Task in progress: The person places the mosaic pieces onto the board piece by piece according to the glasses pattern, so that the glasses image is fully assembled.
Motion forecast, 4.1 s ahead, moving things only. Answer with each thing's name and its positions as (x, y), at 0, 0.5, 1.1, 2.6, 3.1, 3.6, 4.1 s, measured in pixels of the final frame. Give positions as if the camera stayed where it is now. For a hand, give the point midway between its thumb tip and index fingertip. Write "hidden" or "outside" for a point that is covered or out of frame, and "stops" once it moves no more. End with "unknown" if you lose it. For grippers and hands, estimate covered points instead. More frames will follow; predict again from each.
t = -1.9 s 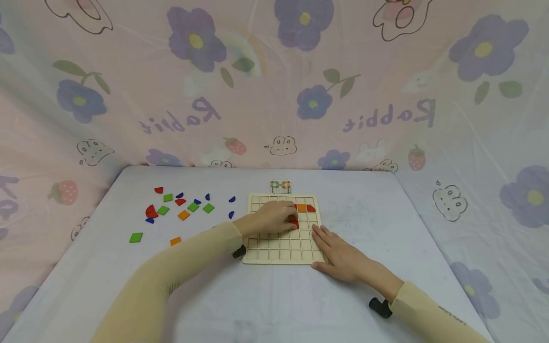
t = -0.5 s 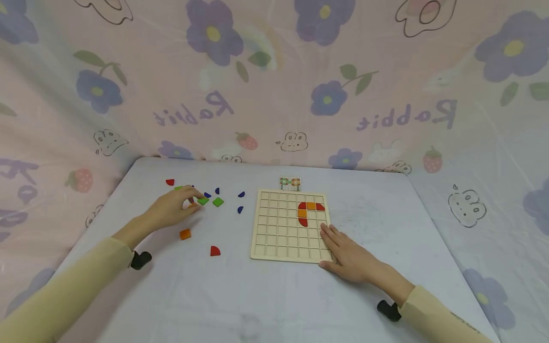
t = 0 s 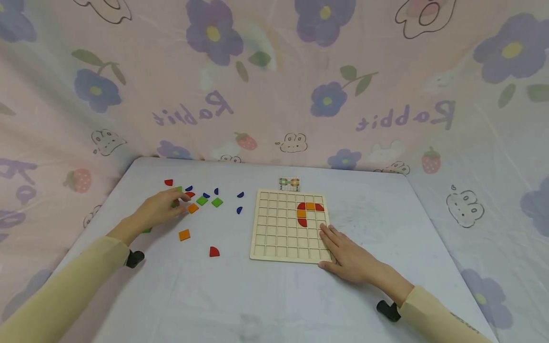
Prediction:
orange square tile: (193, 209) (193, 208) (194, 208) (205, 205) (240, 195) (280, 197) (310, 211)
left hand: (189, 208) (190, 211) (191, 211) (205, 210) (241, 199) (280, 201) (312, 213)

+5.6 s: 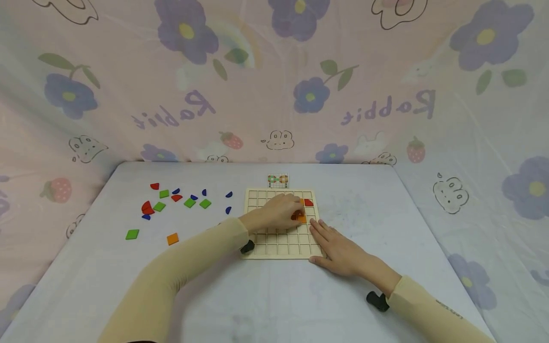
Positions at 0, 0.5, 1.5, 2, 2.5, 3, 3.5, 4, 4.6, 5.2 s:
red quarter-circle tile: (148, 211) (148, 211) (148, 211) (148, 211) (147, 211) (154, 211) (155, 211) (159, 205) (199, 196) (250, 191)
left hand: (305, 221) (290, 205) (189, 194) (149, 209) (149, 214) (152, 215) (153, 215) (159, 209) (202, 199) (254, 194)

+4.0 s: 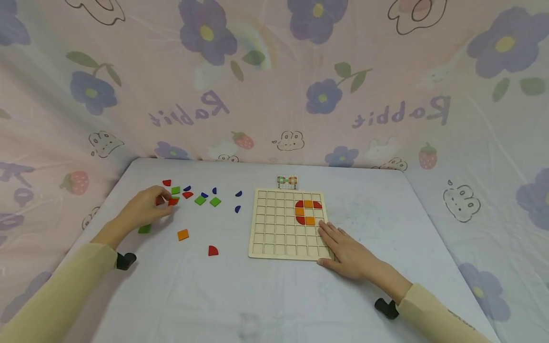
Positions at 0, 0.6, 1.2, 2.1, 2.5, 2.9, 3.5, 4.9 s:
red quarter-circle tile: (172, 201) (212, 194) (262, 191) (320, 214) (320, 218) stops
left hand: (172, 205) (214, 197) (265, 193) (326, 217) (326, 221) (327, 223) (326, 223) (268, 185)
right hand: (321, 246) (328, 250) (331, 252) (333, 251) unknown

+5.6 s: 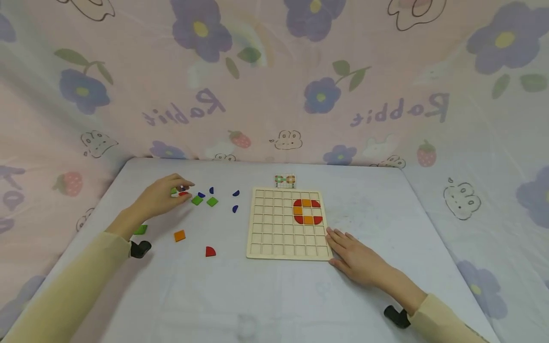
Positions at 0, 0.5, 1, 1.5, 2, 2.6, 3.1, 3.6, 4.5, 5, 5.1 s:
orange square tile: (179, 235) (179, 235) (179, 235) (179, 235) (180, 235) (196, 221) (229, 204) (267, 191) (317, 203) (317, 209) (317, 209)
left hand: (192, 193) (164, 199) (163, 215) (179, 238) (180, 241) (194, 225) (229, 208) (268, 194) (321, 204) (321, 211) (320, 211)

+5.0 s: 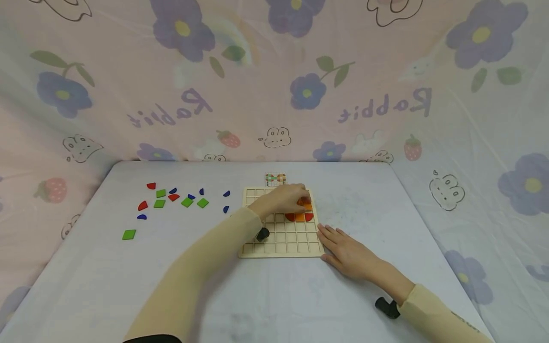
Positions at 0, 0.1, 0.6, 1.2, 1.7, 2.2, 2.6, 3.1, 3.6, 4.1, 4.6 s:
blue semicircle tile: (226, 209) (226, 209) (226, 209) (226, 209) (226, 209) (226, 209) (226, 209) (226, 209) (225, 207) (228, 206) (247, 205)
left hand: (311, 208) (311, 208) (311, 209) (312, 210) (303, 196) (263, 188) (230, 201) (227, 211) (230, 211) (231, 212) (250, 209)

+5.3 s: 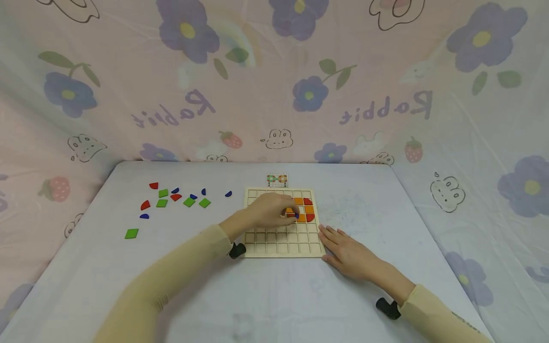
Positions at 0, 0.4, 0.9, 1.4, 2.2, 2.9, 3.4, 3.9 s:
blue semicircle tile: (297, 215) (312, 221) (314, 227) (311, 227) stops
left hand: (299, 219) (315, 226) (317, 231) (316, 230) (315, 231) (279, 195) (235, 185) (229, 193)

